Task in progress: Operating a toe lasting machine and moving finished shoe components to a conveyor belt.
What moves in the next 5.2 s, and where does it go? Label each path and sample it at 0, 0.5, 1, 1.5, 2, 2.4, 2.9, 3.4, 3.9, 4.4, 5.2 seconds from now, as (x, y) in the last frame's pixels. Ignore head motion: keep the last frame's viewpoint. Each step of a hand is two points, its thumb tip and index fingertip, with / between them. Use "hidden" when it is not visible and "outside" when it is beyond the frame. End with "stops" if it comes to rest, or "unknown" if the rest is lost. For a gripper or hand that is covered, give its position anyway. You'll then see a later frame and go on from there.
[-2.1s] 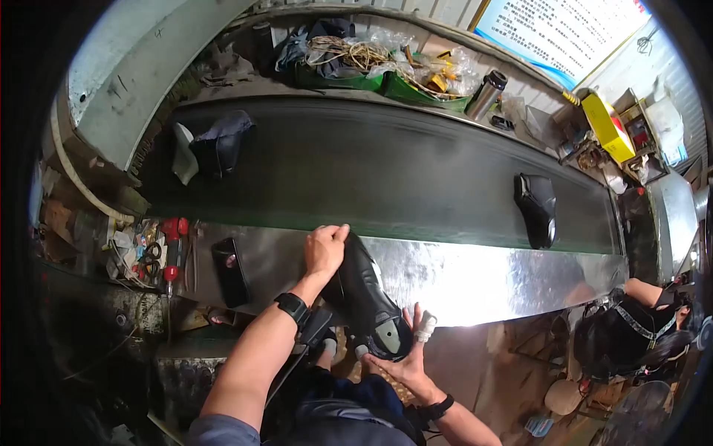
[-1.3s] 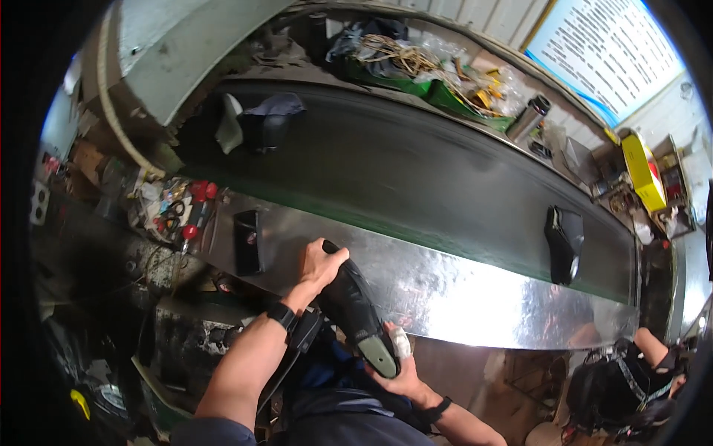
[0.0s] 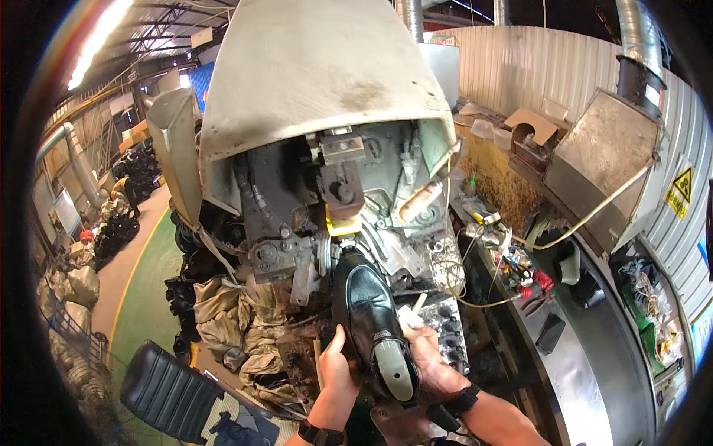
black leather shoe on a green last: (374, 323) (368, 301) (369, 307) (367, 308) (372, 307) (372, 307) (372, 307) (372, 307) hidden hidden hidden
black leather shoe upper: (587, 290) (587, 290) (587, 290) (587, 290) (587, 290) (587, 290) (587, 290) (587, 290) (587, 290) (589, 339) (577, 423)
pale green shoe last: (569, 265) (569, 265) (569, 265) (569, 265) (569, 265) (569, 265) (569, 265) (569, 265) (569, 265) (580, 282) (595, 309)
left hand: (341, 326)/(357, 323) (339, 310)/(354, 307) (341, 316)/(352, 310) (339, 313)/(353, 310) (314, 416)/(316, 416) (324, 420)/(321, 420) (302, 343)/(300, 337) (520, 371)/(520, 365) (572, 359)/(577, 348) (613, 345)/(610, 340) (589, 327)/(600, 315)
right hand: (401, 320)/(394, 318) (391, 303)/(385, 306) (389, 305)/(383, 303) (389, 303)/(380, 303) (490, 345)/(489, 349) (505, 401)/(504, 401) (504, 408)/(509, 401) (545, 412)/(551, 403) (551, 439)/(559, 435) (583, 424)/(572, 434) outside

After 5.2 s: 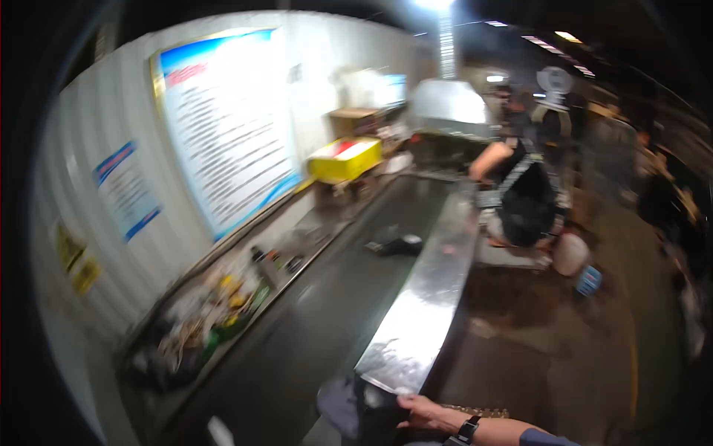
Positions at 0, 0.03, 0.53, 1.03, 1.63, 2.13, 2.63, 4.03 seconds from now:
black leather shoe upper: (362, 410) (366, 412) (365, 371) (371, 398) hidden hidden outside hidden
pale green shoe last: (221, 432) (229, 442) (334, 429) (310, 430) hidden hidden hidden hidden
left hand: outside/(226, 434) outside/(225, 440) (399, 443)/(391, 433) (344, 394)/(328, 385) (325, 417)/(318, 417) (340, 429)/(327, 434) outside unknown
right hand: (401, 395)/(395, 398) (402, 395)/(395, 398) (417, 366)/(403, 374) (418, 372)/(407, 372) outside outside/(393, 428) outside/(395, 437) unknown

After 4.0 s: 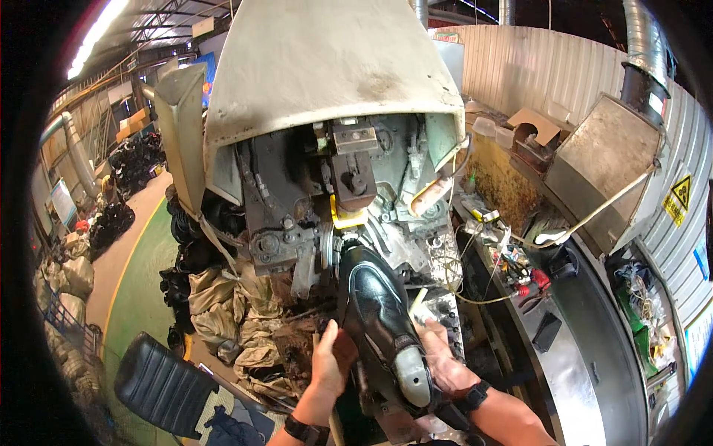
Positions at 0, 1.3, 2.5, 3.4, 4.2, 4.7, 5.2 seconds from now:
black leather shoe on a green last: hidden hidden hidden (351, 381) (586, 411) (610, 431) hidden
black leather shoe upper: (377, 312) (369, 303) (365, 297) (365, 297) hidden hidden hidden
pale green shoe last: (410, 374) (384, 350) (381, 341) (381, 341) hidden hidden hidden
left hand: (334, 325)/(345, 325) (340, 313)/(348, 312) (322, 411)/(322, 408) (363, 394)/(355, 375) (410, 343)/(399, 324) (523, 380)/(519, 377) (539, 365)/(536, 360)
right hand: (412, 319)/(411, 318) (390, 294)/(388, 294) (471, 349)/(483, 346) (488, 331)/(481, 333) outside/(509, 425) outside (575, 426)/(565, 432)

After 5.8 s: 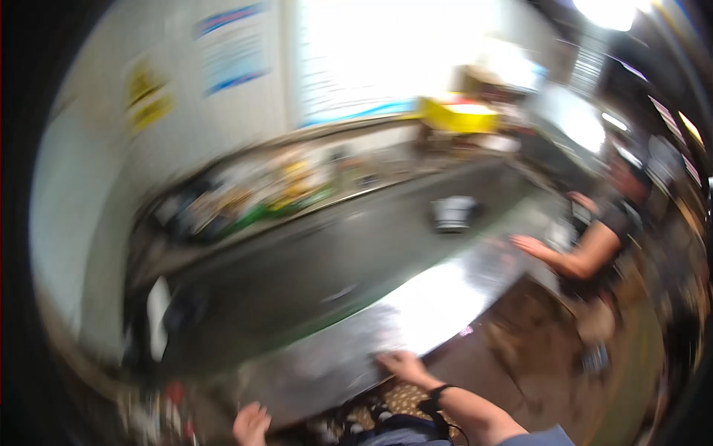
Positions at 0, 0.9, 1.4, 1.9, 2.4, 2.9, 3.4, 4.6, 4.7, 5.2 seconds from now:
black leather shoe upper: hidden hidden hidden (329, 435) (386, 232) (401, 223) stops
pale green shoe last: hidden hidden hidden (330, 440) (390, 224) (401, 212) stops
small blue and white packet: hidden hidden hidden hidden (158, 418) (159, 416) (179, 416) (267, 440) (268, 439) (268, 429)
right hand: (380, 357)/(384, 361) (325, 361)/(327, 364) (319, 383)/(320, 381) (329, 381)/(312, 367) (393, 242)/(401, 226) (417, 372)/(416, 361) (392, 368)/(391, 365) (284, 435)/(261, 405) (286, 435)/(262, 402) (290, 426)/(270, 400)

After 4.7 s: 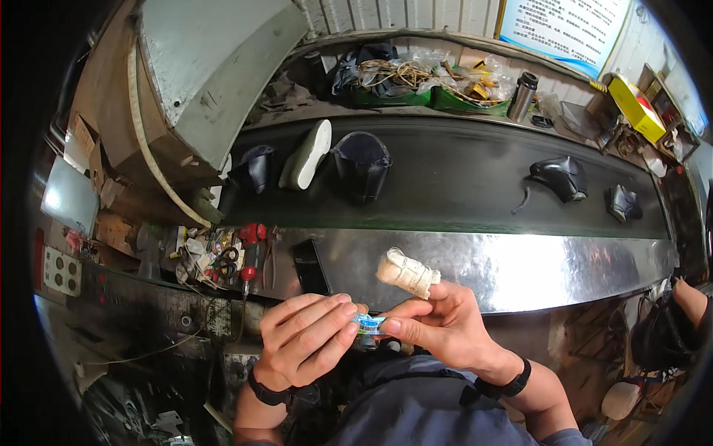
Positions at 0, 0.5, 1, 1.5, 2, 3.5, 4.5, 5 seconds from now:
black leather shoe upper: (361, 166) (361, 166) (361, 166) (361, 166) (361, 166) (361, 166) (390, 154) (430, 194)
pale green shoe last: (305, 155) (305, 155) (305, 155) (305, 155) (305, 155) (305, 155) (305, 155) (366, 158)
small blue and white packet: (369, 323) (383, 312) (399, 289) (401, 321) (401, 319) (215, 259) (205, 246) hidden
left hand: (356, 320)/(358, 324) (364, 307)/(366, 280) (381, 304)/(382, 272) (370, 318)/(364, 277) (372, 316)/(362, 276) (222, 273)/(217, 270) (362, 288)/(361, 284) (373, 191)/(347, 165)
right hand: (390, 327)/(382, 274) (402, 318)/(394, 276) (417, 294)/(415, 256) (412, 321)/(399, 277) (414, 327)/(401, 278) (463, 306)/(462, 298) (441, 176)/(442, 178) (525, 309)/(520, 300)

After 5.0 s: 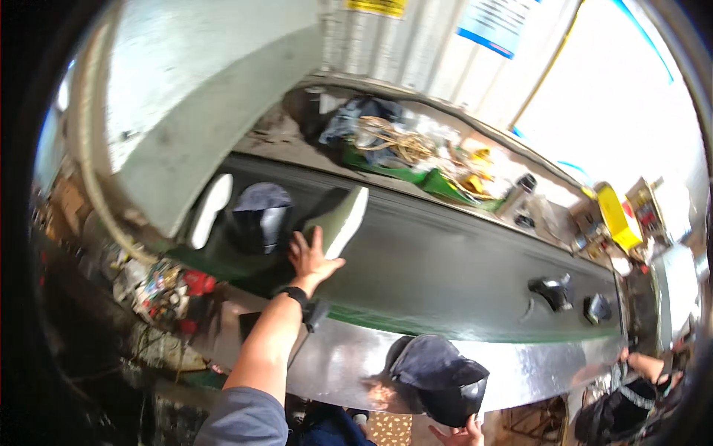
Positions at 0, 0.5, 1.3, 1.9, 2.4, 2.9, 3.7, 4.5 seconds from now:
black leather shoe upper: (442, 379) (456, 392) (411, 385) (402, 397) (384, 441) hidden hidden hidden
pale green shoe last: (338, 223) (397, 346) (424, 424) (424, 430) outside hidden hidden hidden
left hand: (339, 266)/(317, 229) (360, 369)/(383, 356) (383, 317)/(377, 322) (386, 351)/(356, 334) (351, 377)/(333, 372) unknown
right hand: (477, 414)/(472, 403) (480, 414)/(467, 406) (387, 436)/(438, 414) (395, 441)/(420, 412) (405, 422)/(406, 398) outside unknown

